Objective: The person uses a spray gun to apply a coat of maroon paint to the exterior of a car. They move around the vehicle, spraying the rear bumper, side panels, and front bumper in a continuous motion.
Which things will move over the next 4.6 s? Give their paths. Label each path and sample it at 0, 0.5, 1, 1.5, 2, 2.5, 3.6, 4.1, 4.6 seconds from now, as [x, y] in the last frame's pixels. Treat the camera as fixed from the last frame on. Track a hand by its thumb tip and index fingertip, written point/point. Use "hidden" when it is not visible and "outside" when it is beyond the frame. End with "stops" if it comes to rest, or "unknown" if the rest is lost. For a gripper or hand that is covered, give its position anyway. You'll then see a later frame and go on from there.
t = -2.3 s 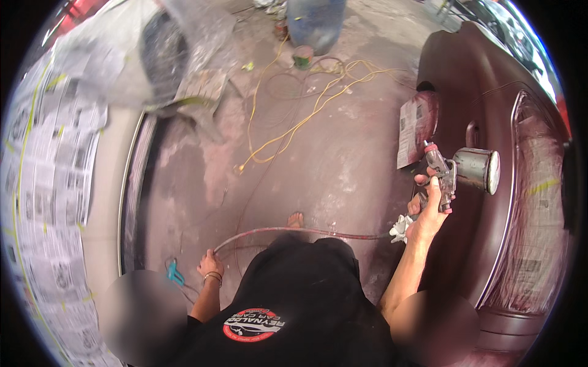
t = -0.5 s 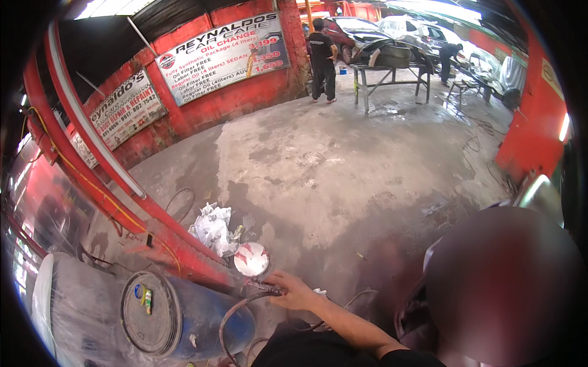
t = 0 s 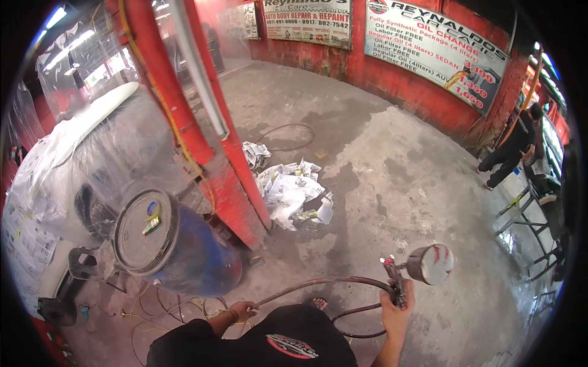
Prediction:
paint spray gun with metal cup: [412, 272] [486, 237] [527, 271] hidden hidden hidden hidden hidden hidden
long reddish air hose: [317, 281] [393, 235] [476, 235] [534, 248] hidden hidden hidden hidden hidden
left hand: [256, 314]/[258, 309] [364, 250]/[363, 248] [466, 202]/[463, 200] [559, 198]/[561, 198] unknown
right hand: [386, 295]/[393, 286] [476, 259]/[483, 249] [520, 273]/[525, 272] [538, 296]/[541, 299] unknown

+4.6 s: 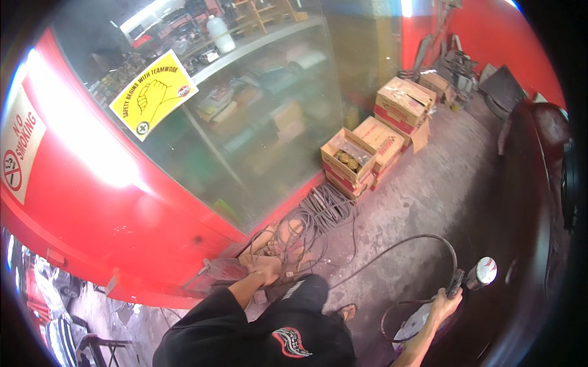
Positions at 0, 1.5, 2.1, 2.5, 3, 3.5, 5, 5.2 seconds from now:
paint spray gun with metal cup: [467, 278] [516, 139] [507, 78] [475, 112] [450, 192] [428, 225] [457, 197] [466, 188]
long reddish air hose: [404, 240] [487, 125] [444, 141] [454, 139] [446, 152] [440, 184] [453, 159] [458, 152]
left hand: [276, 278]/[272, 268] [452, 125]/[453, 130] [456, 141]/[457, 145] [472, 126]/[473, 127] [466, 130]/[466, 129] [459, 143]/[458, 143] [457, 123]/[457, 123] [456, 119]/[455, 118]
right hand: [443, 291]/[455, 285] [508, 133]/[510, 137] [501, 74]/[508, 85] [473, 109]/[477, 119] [451, 185]/[451, 185] [429, 222]/[431, 222] [460, 193]/[458, 193] [467, 184]/[466, 184]

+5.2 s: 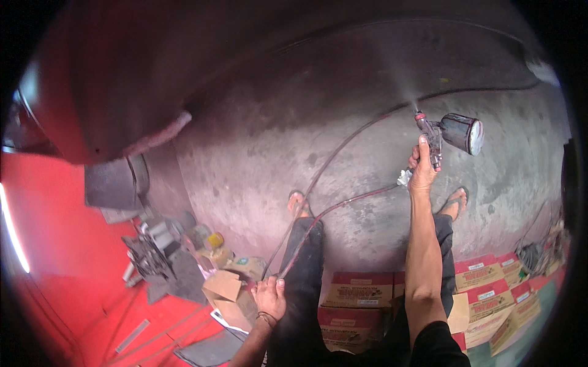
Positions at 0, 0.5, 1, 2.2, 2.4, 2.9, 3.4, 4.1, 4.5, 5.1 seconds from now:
paint spray gun with metal cup: [442, 137] [280, 130] [239, 147] [550, 156] [565, 174] [514, 177] hidden hidden [518, 169] [243, 134]
long reddish air hose: [329, 210] [246, 221] [231, 228] [433, 193] [454, 185] [388, 232] [462, 218] [426, 225] [358, 223] [264, 225]
left hand: [281, 282]/[276, 280] [256, 278]/[258, 278] [248, 271]/[249, 275] [380, 248]/[372, 243] [396, 244]/[389, 233] [334, 249]/[329, 238] [401, 254]/[390, 242] [334, 276]/[329, 268] [300, 279]/[298, 274] [281, 261]/[281, 258]
right hand: [421, 139]/[419, 143] [268, 141]/[272, 146] [232, 156]/[235, 165] [547, 156]/[536, 162] [564, 170]/[553, 170] [511, 188]/[499, 191] unknown

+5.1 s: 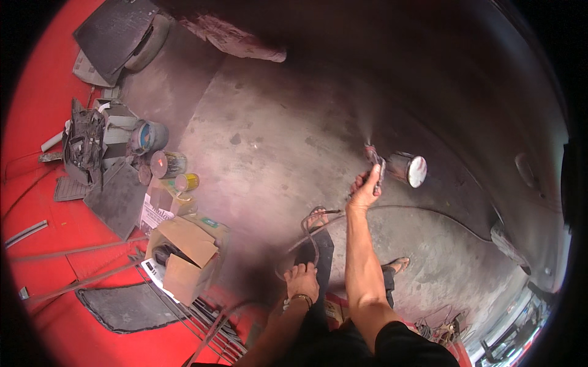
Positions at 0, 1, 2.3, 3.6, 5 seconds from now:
paint spray gun with metal cup: [386, 168] [461, 245] [494, 328] [404, 236] [491, 338]
long reddish air hose: [307, 228] [372, 244] [443, 304] [298, 247] [424, 284]
left hand: [315, 271]/[310, 266] [326, 273]/[327, 262] [410, 298]/[417, 289] [280, 251]/[274, 229] [394, 283]/[401, 253]
right hand: [379, 165]/[366, 177] [457, 246]/[442, 247] [495, 328]/[487, 323] [387, 262]/[368, 250] [492, 338]/[486, 333]

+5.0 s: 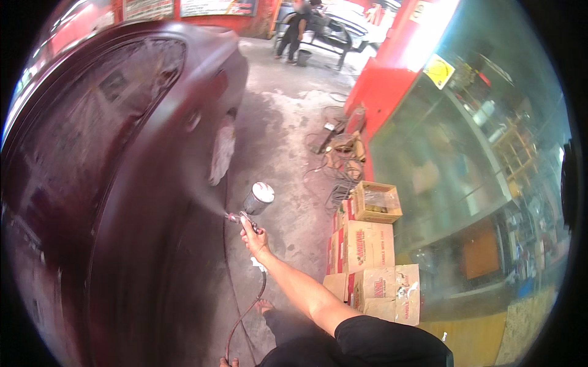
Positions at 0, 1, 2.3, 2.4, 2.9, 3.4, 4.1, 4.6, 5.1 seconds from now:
paint spray gun with metal cup: [250, 212] outside [251, 177] [262, 161] [238, 190] [173, 357] [249, 149] [285, 101] [232, 198]
long reddish air hose: [248, 310] outside [249, 283] [249, 271] [242, 295] outside [256, 257] [249, 215] [235, 315]
left hand: [238, 359]/[223, 355] outside [228, 333]/[227, 332] [230, 322]/[229, 321] [218, 342]/[218, 340] outside [222, 300]/[221, 302] [219, 270]/[217, 270] [214, 358]/[213, 358]
right hand: [247, 214]/[247, 229] outside [242, 182]/[247, 197] [253, 164]/[257, 180] [233, 199]/[238, 213] [183, 366]/outside [247, 157]/[251, 173] [281, 101]/[277, 115] [228, 205]/[233, 219]

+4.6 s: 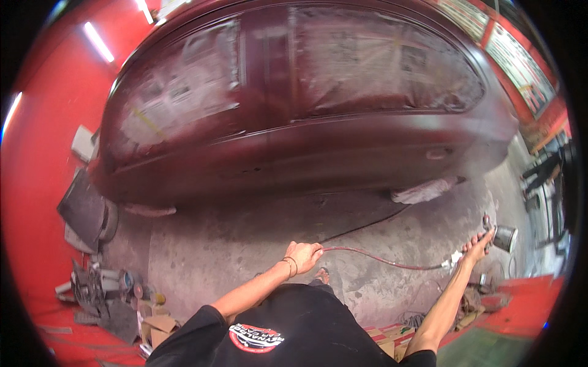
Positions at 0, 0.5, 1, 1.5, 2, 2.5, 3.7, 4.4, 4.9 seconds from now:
paint spray gun with metal cup: [493, 235] [391, 244] [254, 251] [178, 242] [149, 231] [143, 224] [111, 209] [200, 241] [142, 213]
long reddish air hose: [381, 261] [281, 274] [222, 279] [174, 268] [156, 266] [160, 270] [159, 257] [194, 256] [176, 251]
left hand: [321, 253]/[320, 249] [231, 263]/[230, 260] [181, 270]/[180, 269] [151, 264]/[153, 261] [140, 268]/[143, 266] [143, 276]/[146, 274] [140, 260]/[143, 260] [157, 253]/[160, 252] [147, 248]/[150, 246]
right hand: [492, 232]/[478, 235] [384, 244]/[373, 251] [243, 251]/[243, 260] [171, 243]/[175, 253] [144, 235]/[146, 240] [140, 230]/[141, 237] [108, 213]/[113, 221] [195, 229]/[198, 238] [138, 217]/[139, 224]

